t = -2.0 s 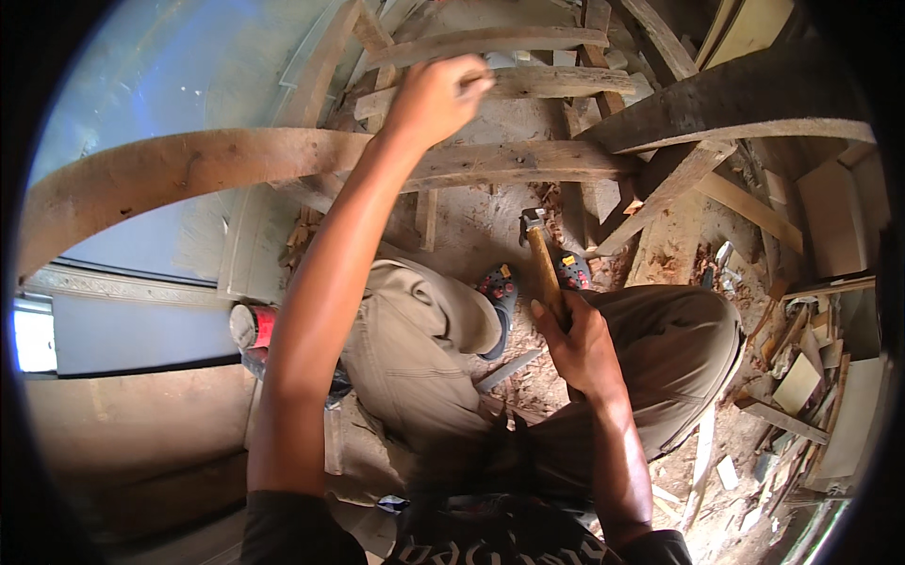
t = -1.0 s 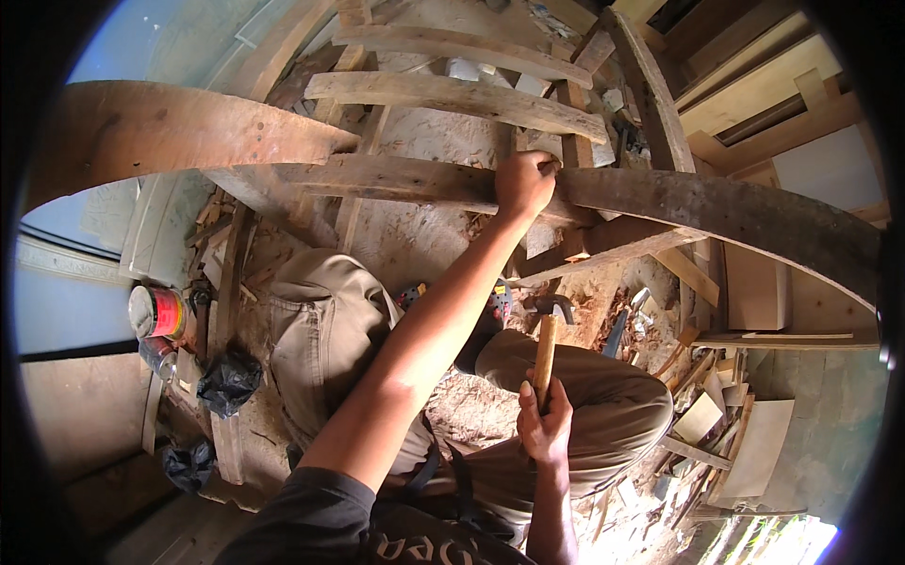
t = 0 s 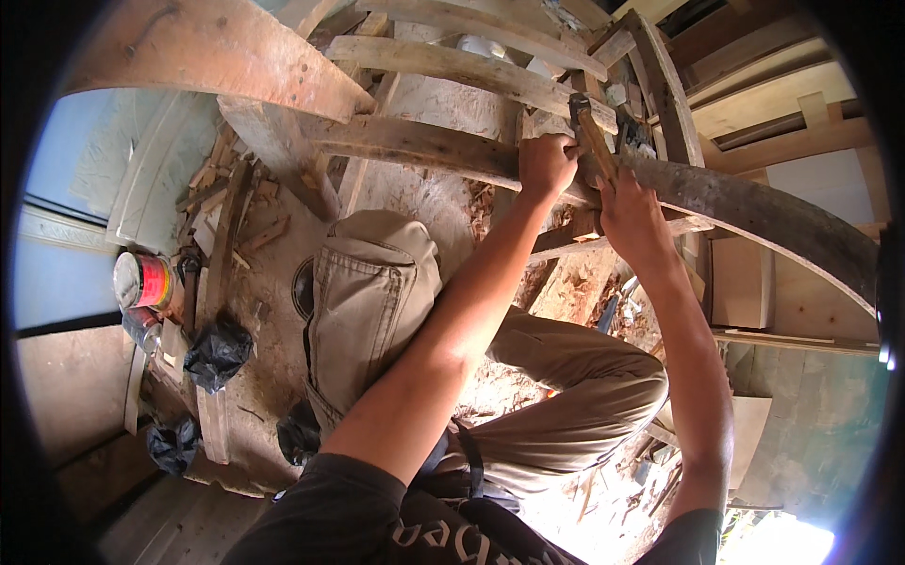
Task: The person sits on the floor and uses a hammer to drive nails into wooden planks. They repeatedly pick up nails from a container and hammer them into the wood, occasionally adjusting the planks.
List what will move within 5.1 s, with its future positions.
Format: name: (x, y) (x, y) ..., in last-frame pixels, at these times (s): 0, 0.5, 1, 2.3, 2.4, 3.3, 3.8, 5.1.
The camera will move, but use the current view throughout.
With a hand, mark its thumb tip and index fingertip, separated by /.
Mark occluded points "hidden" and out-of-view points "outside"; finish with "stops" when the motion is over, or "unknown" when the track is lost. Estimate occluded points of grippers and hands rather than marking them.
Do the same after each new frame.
claw hammer with wooden handle: (595, 144) (602, 138) (595, 148) (599, 152) (600, 150) (594, 145) (594, 139) (590, 125)
right hand: (602, 183)/(617, 189) (604, 179)/(617, 186) (605, 188)/(621, 191) (609, 191)/(623, 193) (608, 189)/(622, 190) (601, 184)/(615, 191) (599, 169)/(615, 175) (595, 171)/(612, 171)

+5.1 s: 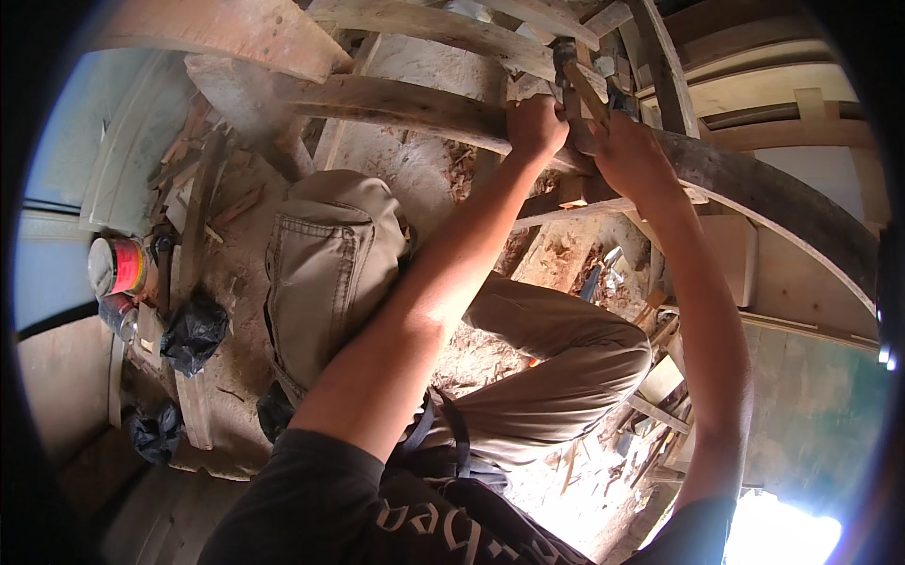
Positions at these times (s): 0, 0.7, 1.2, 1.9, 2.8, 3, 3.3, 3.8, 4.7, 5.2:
claw hammer with wooden handle: (584, 89) (593, 91) (590, 108) (584, 10) (612, 95) (608, 112) (609, 111) (610, 94) (607, 96) (603, 80)
small metal nail: (563, 113) (564, 115) (565, 117) hidden (565, 144) stops
left hand: (563, 120)/(558, 112) (563, 120)/(557, 112) (564, 121)/(558, 112) (559, 136)/(557, 131) (566, 145)/(562, 139) (564, 144)/(562, 136) (565, 141)/(561, 134) (568, 143)/(563, 140) (568, 139)/(564, 136) (565, 148)/(560, 143)
right hand: (588, 135)/(605, 137) (598, 137)/(611, 146) (593, 140)/(610, 143) (559, 34)/(560, 54) (655, 113)/(653, 121) (650, 130)/(648, 134) (651, 131)/(656, 137) (646, 114)/(651, 125) (643, 119)/(650, 128) (635, 99)/(646, 114)

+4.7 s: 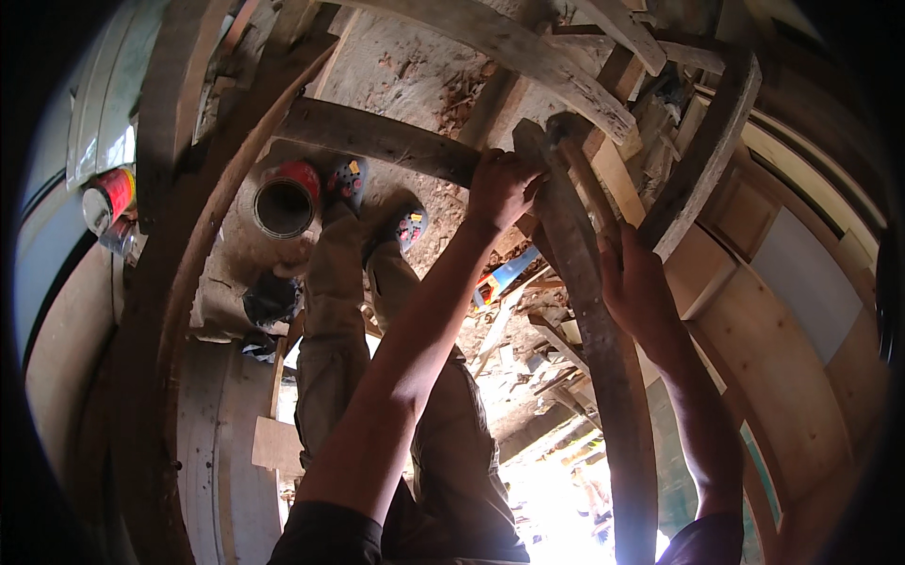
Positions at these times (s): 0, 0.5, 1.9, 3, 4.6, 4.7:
claw hammer with wooden handle: (591, 188) (597, 174) (569, 246) (577, 206) (557, 207) (556, 207)
left hand: (545, 176)/(543, 172) (539, 180)/(538, 171) (518, 180)/(515, 156) (548, 192)/(548, 179) unknown
right hand: (600, 243)/(608, 243) (605, 226)/(614, 232) (548, 290)/(530, 300) (577, 255)/(557, 282) (565, 258)/(553, 289) (564, 259)/(553, 290)

